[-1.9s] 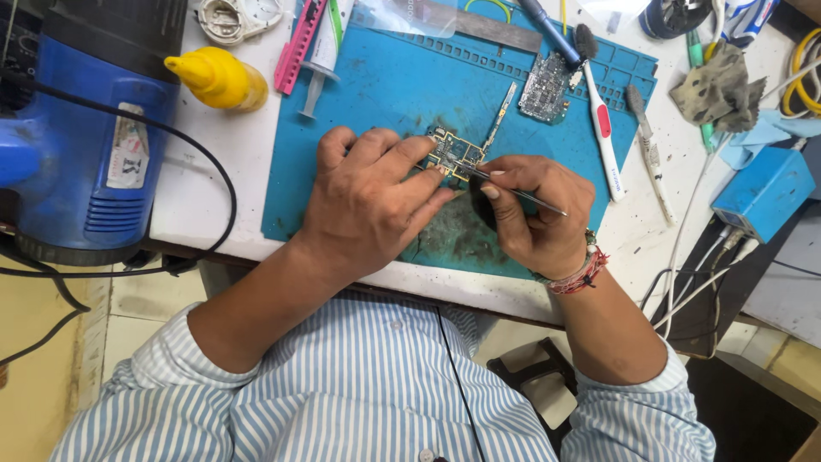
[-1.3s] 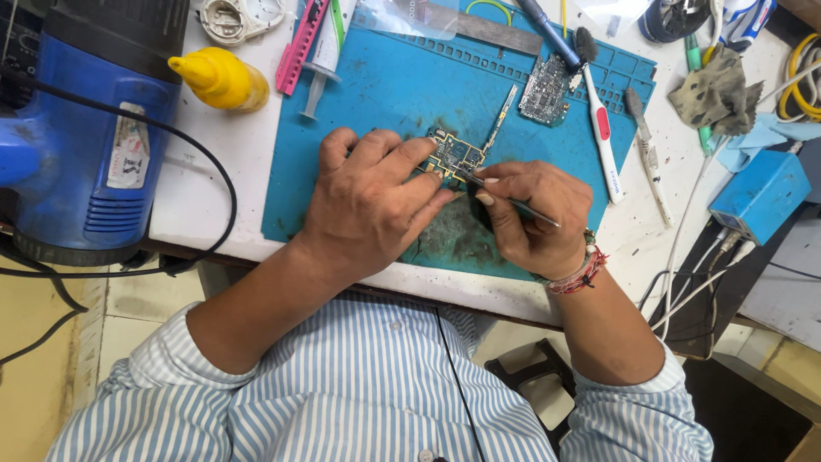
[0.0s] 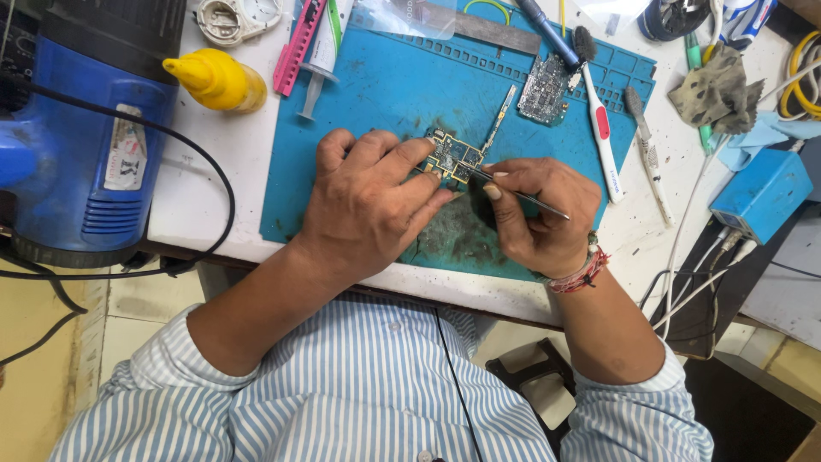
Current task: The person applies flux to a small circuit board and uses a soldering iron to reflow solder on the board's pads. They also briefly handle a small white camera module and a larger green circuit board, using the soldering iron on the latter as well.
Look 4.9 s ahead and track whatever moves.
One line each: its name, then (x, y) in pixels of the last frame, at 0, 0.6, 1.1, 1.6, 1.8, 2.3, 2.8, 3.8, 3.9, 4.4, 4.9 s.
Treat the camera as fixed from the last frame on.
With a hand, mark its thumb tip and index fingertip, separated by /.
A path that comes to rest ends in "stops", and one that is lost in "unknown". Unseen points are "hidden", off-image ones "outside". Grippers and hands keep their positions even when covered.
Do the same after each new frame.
small gold-traced circuit board: (455, 157) (454, 157) (438, 155) (438, 155) (438, 155) (438, 155) (438, 155) (438, 155) (441, 153) stops
metal tweezers: (517, 193) (519, 201) (531, 177) (530, 183) (536, 178) (536, 180) (511, 192) (499, 196) (501, 194) (500, 199) (501, 201)
yellow flux bottle: (219, 80) (219, 80) (219, 80) (215, 105) (353, 160) (388, 149) (347, 134) (211, 69) stops
left hand: (444, 197)/(425, 186) (444, 198)/(427, 184) (405, 221)/(384, 190) (259, 130)/(198, 70) (357, 180)/(332, 112) (361, 160)/(388, 132) (368, 166)/(351, 109) (418, 221)/(406, 175) (427, 205)/(421, 138) (429, 199)/(426, 154) (430, 199)/(423, 169)
right hand: (492, 177)/(504, 179) (488, 181)/(500, 184) (501, 168)/(513, 166) (502, 177)/(512, 172) (506, 173)/(516, 168) (505, 175)/(515, 167) (483, 188)/(496, 183) (467, 186)/(482, 184) (470, 182)/(484, 178) (467, 186)/(480, 184) (467, 188)/(481, 187)

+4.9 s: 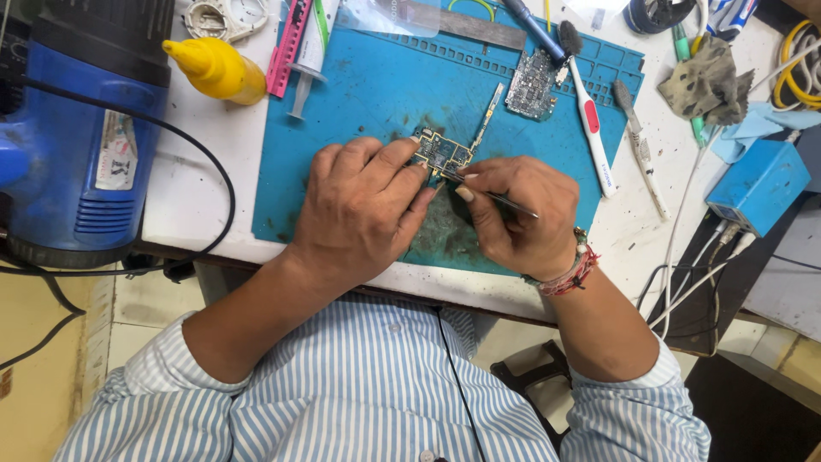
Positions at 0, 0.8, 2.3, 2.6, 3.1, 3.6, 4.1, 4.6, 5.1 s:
small gold-traced circuit board: (443, 154) (442, 155) (440, 157) (444, 165) (433, 165) (409, 168) (430, 168) (434, 168) (441, 171)
metal tweezers: (496, 196) (505, 191) (509, 182) (575, 172) (505, 147) (512, 148) (519, 149) stops
small white magnifier loupe: (224, 18) (224, 18) (224, 18) (224, 18) (224, 18) (200, 19) (454, 8) (501, 151) (510, 179)
left hand: (427, 196)/(419, 167) (427, 196)/(418, 169) (425, 200)/(439, 183) (437, 209)/(443, 189) (398, 190)/(410, 127) (410, 210)/(393, 153) (409, 208)/(397, 148) (407, 207)/(413, 133) (418, 206)/(425, 145)
right hand: (463, 185)/(476, 182) (474, 177)/(486, 177) (476, 193)/(482, 176) (572, 167)/(550, 172) (488, 139)/(503, 115) (231, 41)/outside (439, 62)/(452, 17) (491, 174)/(506, 134) (500, 197)/(516, 170)

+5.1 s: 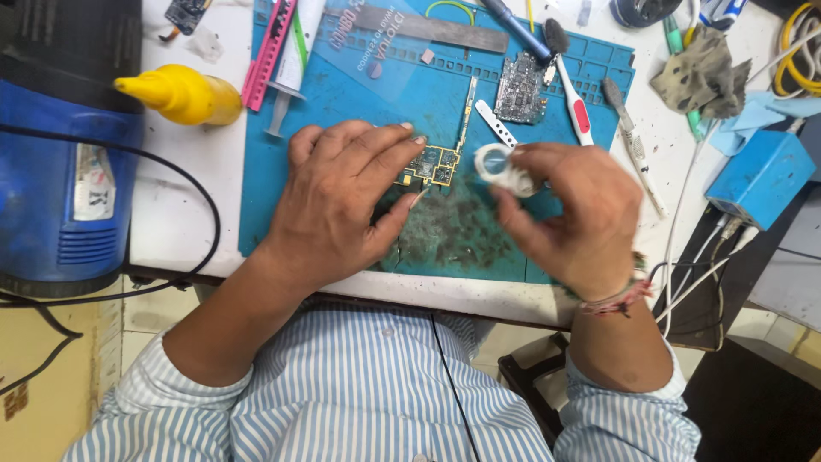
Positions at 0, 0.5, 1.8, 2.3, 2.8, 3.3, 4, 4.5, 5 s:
small white magnifier loupe: (505, 169) (453, 185) stops
left hand: (412, 200)/(417, 139) (414, 204)/(417, 161) (423, 205)/(427, 157) (422, 204)/(427, 157) (422, 204)/(427, 157) (424, 205)/(426, 157) (425, 205)/(427, 160) (425, 209)/(428, 158) (425, 210)/(428, 165)
right hand: (495, 188)/(510, 161) (441, 208)/(470, 176) stops

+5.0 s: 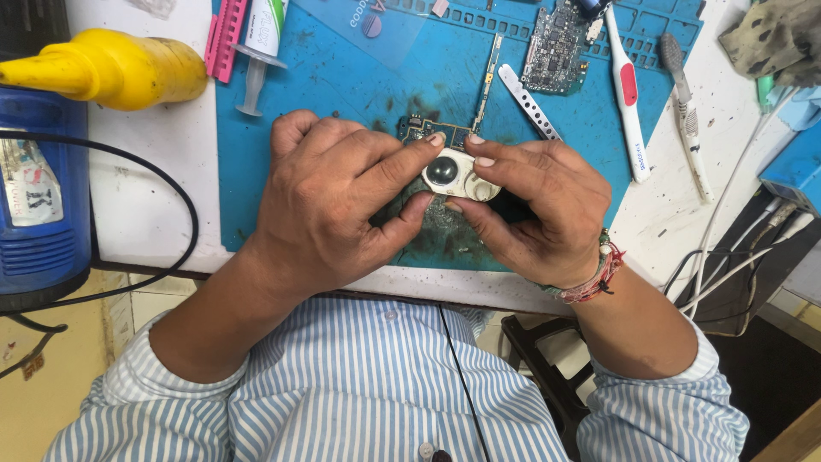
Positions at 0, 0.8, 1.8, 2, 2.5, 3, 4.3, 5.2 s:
small gold-traced circuit board: (436, 131) (435, 132) (437, 155) (437, 149) (429, 145) (418, 161) (419, 174) (429, 141)
metal tweezers: (538, 115) (538, 115) (538, 115) (538, 115) (591, 80) (539, 141) (561, 119) (523, 164)
small white magnifier loupe: (460, 175) (459, 180) (605, 93) (642, 56) stops
left hand: (429, 198)/(433, 147) (426, 196)/(433, 149) (416, 199)/(418, 139) (401, 197)/(408, 132) (403, 189)/(404, 120) (394, 202)/(402, 130) (399, 207)/(402, 141) (408, 175)/(412, 102)
right hand: (453, 200)/(481, 162) (450, 205)/(478, 165) (585, 100)/(626, 73) (547, 132)/(589, 106) (542, 130)/(562, 117) (499, 150)/(508, 123) (523, 111)/(531, 115) (493, 157)/(501, 143)

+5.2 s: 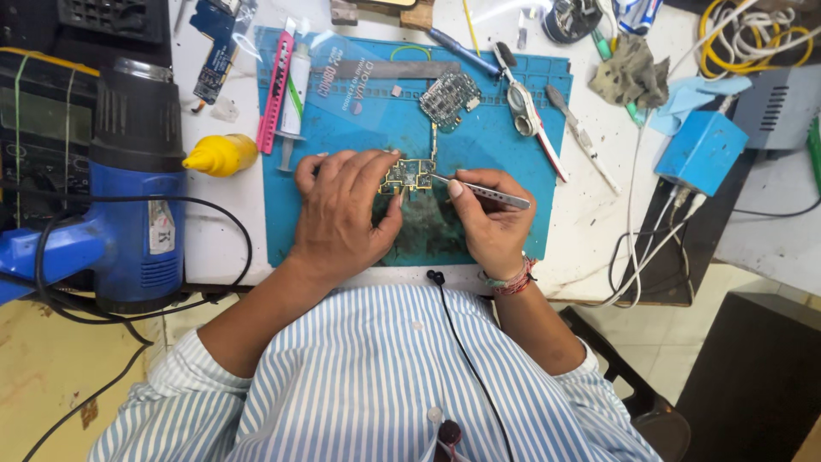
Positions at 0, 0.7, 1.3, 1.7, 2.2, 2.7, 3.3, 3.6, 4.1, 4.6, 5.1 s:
metal tweezers: (482, 191) (468, 193) (473, 192) (509, 154) (535, 141) stops
yellow flux bottle: (223, 155) (223, 155) (223, 155) (223, 155) (236, 52) outside outside stops
black soldering iron: hidden hidden hidden outside outside outside outside outside (527, 219) (485, 247) (480, 245)
left hand: (398, 201)/(394, 153) (395, 195)/(391, 149) (395, 196)/(392, 149) (395, 199)/(395, 154) (394, 187)/(393, 137) (397, 177)/(388, 148) (408, 180)/(399, 123) (410, 194)/(400, 128) (399, 202)/(400, 155) (409, 207)/(403, 158) (410, 204)/(402, 158)
right hand: (456, 185)/(459, 175) (439, 183)/(442, 174) (449, 186)/(450, 180) (462, 169)/(485, 138) (189, 79)/(189, 22) outside outside outside (535, 222)/(535, 208) (460, 227)/(468, 219) (457, 226)/(466, 219)

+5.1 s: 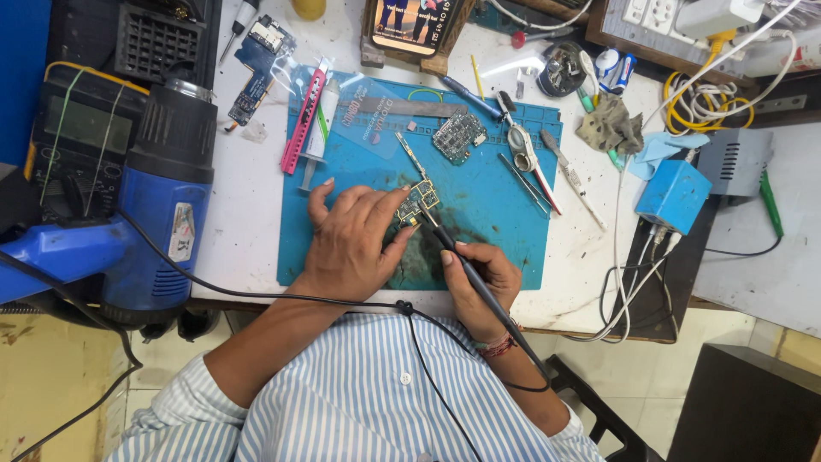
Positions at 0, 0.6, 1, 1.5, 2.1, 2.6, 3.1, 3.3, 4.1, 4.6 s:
black soldering iron: (471, 272) (467, 268) (464, 267) (463, 268) (464, 266) (464, 267) (469, 278) (478, 277) (488, 272) (521, 258)
left hand: (409, 231)/(405, 188) (408, 231)/(404, 188) (408, 230)/(404, 188) (409, 230)/(403, 188) (410, 229)/(404, 187) (409, 231)/(403, 187) (410, 236)/(405, 188) (402, 234)/(406, 189) (287, 109)/(278, 73) (477, 82)/(471, 51)
right hand: (450, 254)/(458, 247) (448, 254)/(457, 247) (445, 253)/(454, 244) (444, 254)/(452, 244) (441, 253)/(451, 241) (440, 251)/(451, 239) (442, 257)/(454, 244) (452, 256)/(462, 239) (470, 251)/(467, 229) (524, 254)/(516, 231)

